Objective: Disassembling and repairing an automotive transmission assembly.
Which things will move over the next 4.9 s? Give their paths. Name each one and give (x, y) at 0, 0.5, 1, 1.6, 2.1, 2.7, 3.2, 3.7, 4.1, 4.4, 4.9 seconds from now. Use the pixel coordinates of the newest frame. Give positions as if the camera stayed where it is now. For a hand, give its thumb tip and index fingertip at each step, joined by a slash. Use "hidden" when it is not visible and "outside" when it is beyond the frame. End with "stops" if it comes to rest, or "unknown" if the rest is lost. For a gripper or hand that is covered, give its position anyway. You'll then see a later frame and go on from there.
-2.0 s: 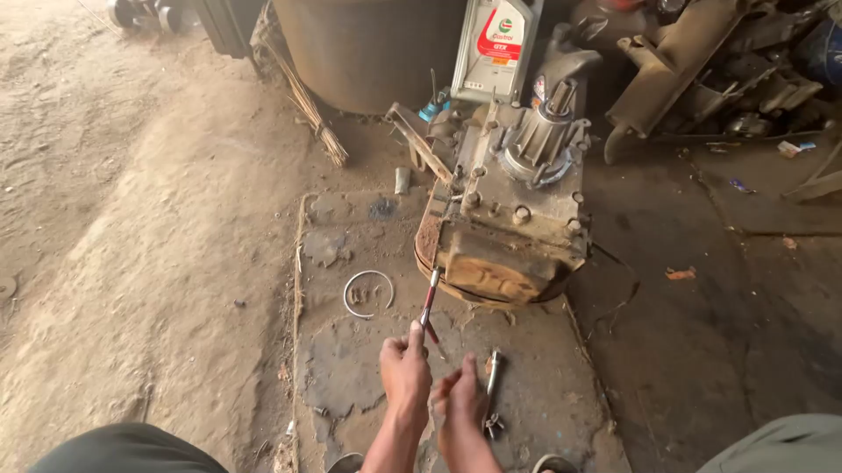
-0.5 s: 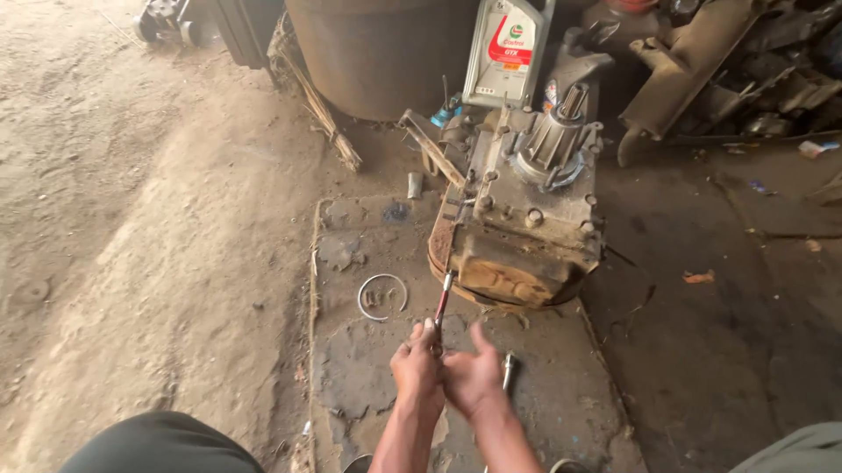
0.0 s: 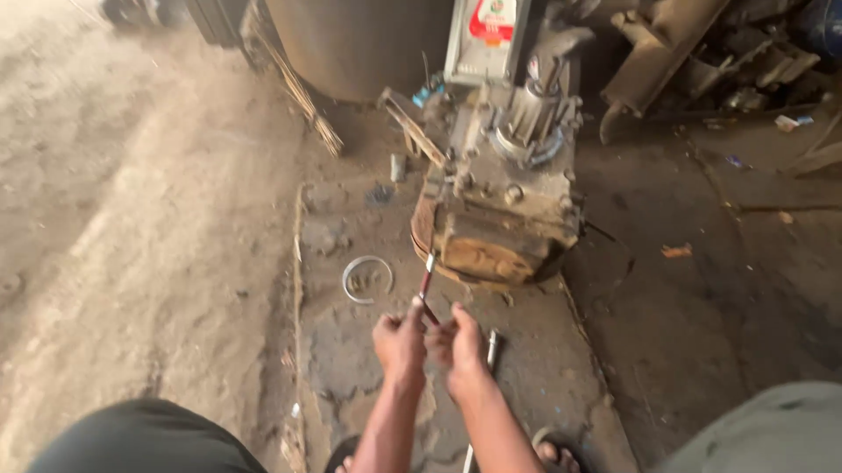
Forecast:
red three-way T socket wrench: (424, 298) (423, 285) (423, 280) (427, 270) (427, 306) (484, 335) (578, 315) (601, 300) (583, 294) (606, 306) (595, 317)
left hand: (416, 300)/(410, 325) (402, 305)/(409, 325) (403, 303)/(413, 313) (410, 313)/(420, 327) (414, 308)/(422, 326) (418, 305)/(416, 320) (429, 248)/(436, 266) (434, 357)/(418, 353) (383, 398)/(374, 385) (369, 405)/(350, 382) (504, 375)/(485, 350)
right hand: (459, 300)/(451, 325) (416, 302)/(414, 314) (414, 311)/(426, 287) (469, 289)/(441, 296) (489, 295)/(462, 305) (465, 334)/(461, 335) (563, 332)/(555, 330) (585, 315)/(580, 321) (570, 322)/(576, 336) (585, 317)/(598, 332) (593, 313)/(591, 312)

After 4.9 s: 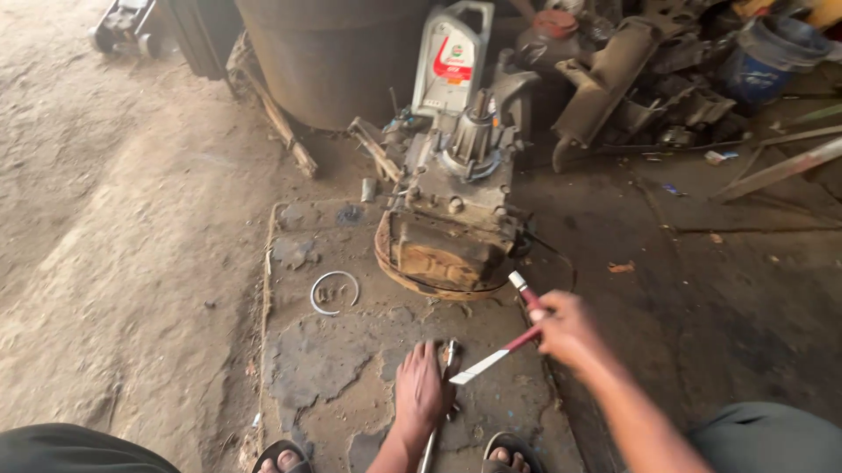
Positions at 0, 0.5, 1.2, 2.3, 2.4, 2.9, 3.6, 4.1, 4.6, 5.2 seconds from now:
red three-way T socket wrench: (534, 315) (497, 315) (502, 284) (473, 300) (478, 301) (495, 302) (473, 295) (481, 307) (477, 313) (480, 299)
left hand: (455, 370)/(440, 348) (483, 310)/(481, 293) (515, 279)/(495, 284) (435, 350)/(424, 356) (435, 353)/(425, 359) (361, 251)/(359, 271) (333, 114)/(339, 142) (377, 164)/(366, 169) (353, 125)/(347, 143) (337, 112)/(331, 136)
right hand: (532, 311)/(531, 311) (499, 305)/(484, 299) (499, 286)/(474, 290) (485, 302)/(460, 291) (489, 307)/(448, 297) (477, 303)/(491, 306) (480, 307)/(459, 281) (466, 320)/(486, 303) (474, 347)/(477, 349) (484, 306)/(446, 289)

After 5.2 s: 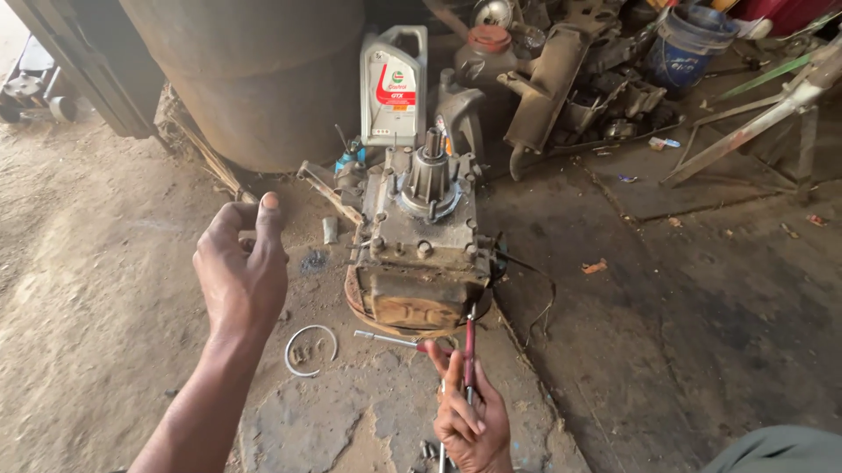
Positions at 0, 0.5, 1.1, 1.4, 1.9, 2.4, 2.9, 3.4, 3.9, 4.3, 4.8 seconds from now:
red three-way T socket wrench: (468, 352) (471, 357) (474, 351) (469, 367) (473, 366) (463, 362) (469, 361) (472, 363) (489, 354) (485, 357) (485, 366)
left hand: (271, 195)/(271, 218) (284, 200)/(281, 212) (281, 192)/(285, 214) (290, 200)/(295, 218) (287, 200)/(297, 217) (288, 196)/(300, 220) (286, 182)/(302, 210) (282, 181)/(298, 208) (289, 177)/(305, 199) (299, 177)/(311, 202) (311, 185)/(323, 212)
right hand: (474, 359)/(430, 349) (466, 384)/(483, 374) (479, 365)/(462, 353) (478, 365)/(468, 378) (486, 369)/(476, 366) (459, 377)/(486, 353) (466, 373)/(475, 332) (447, 376)/(440, 375) (471, 370)/(459, 356) (498, 359)/(473, 359) (501, 356)/(493, 378)

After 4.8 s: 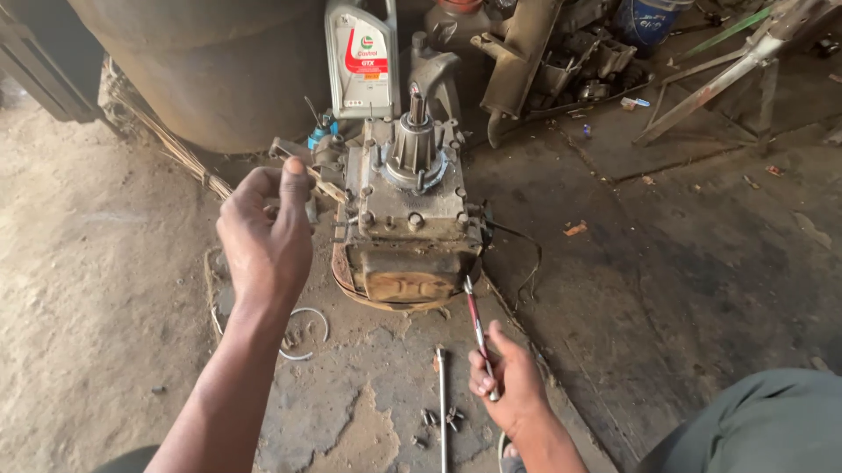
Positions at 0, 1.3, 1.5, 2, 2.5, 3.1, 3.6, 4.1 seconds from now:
red three-way T socket wrench: (479, 335) (531, 312) (544, 310) (567, 311) (574, 315) (581, 317) (525, 333) (479, 350)
left hand: (294, 160)/(307, 189) (470, 272)/(479, 279) (468, 270)/(486, 281) (472, 274)/(490, 283) (467, 282)/(488, 284) (468, 324)/(494, 322) (427, 346)/(461, 346) (446, 321)/(462, 330)
right hand: (494, 324)/(487, 346) (549, 332)/(548, 314) (557, 328)/(555, 316) (580, 325)/(576, 313) (588, 330)/(581, 316) (588, 335)/(589, 324) (525, 332)/(518, 348) (478, 342)/(466, 355)

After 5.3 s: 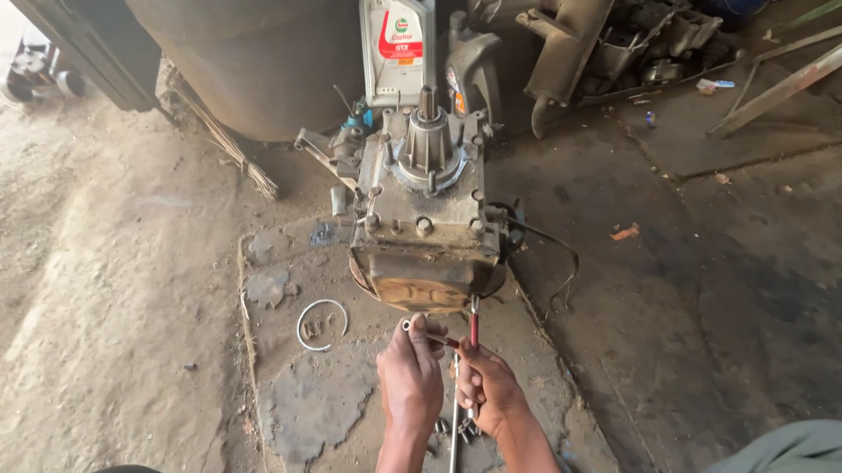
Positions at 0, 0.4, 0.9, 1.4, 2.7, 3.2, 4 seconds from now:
red three-way T socket wrench: (470, 342) (467, 345) (468, 347) (477, 351) (492, 337) (490, 368) (530, 375)
long silver socket wrench: (455, 420) (455, 420) (461, 403) (467, 384) hidden (481, 451) (481, 451)
left hand: (417, 314)/(434, 328) (421, 357)/(430, 383) (463, 383)/(447, 359) (482, 425)/(455, 403) (497, 339)/(529, 342) (458, 362)/(491, 386) (482, 306)/(480, 309)
right hand: (469, 338)/(455, 350) (455, 351)/(462, 340) (466, 351)/(461, 339) (473, 353)/(468, 345) (541, 315)/(530, 320) (492, 350)/(476, 374) (527, 369)/(520, 386)

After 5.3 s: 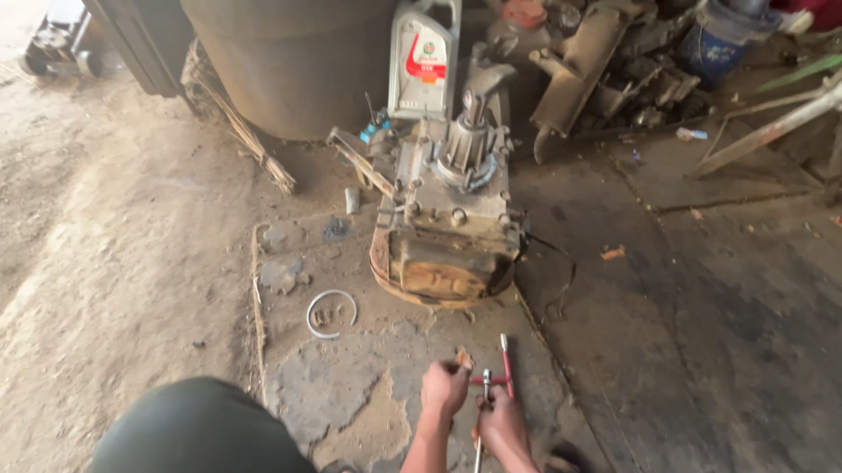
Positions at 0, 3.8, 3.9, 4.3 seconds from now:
red three-way T socket wrench: (505, 378) (505, 354) stops
left hand: (468, 363)/(462, 368) (415, 228)/(396, 227) (405, 223)/(380, 209) (408, 237)/(394, 207)

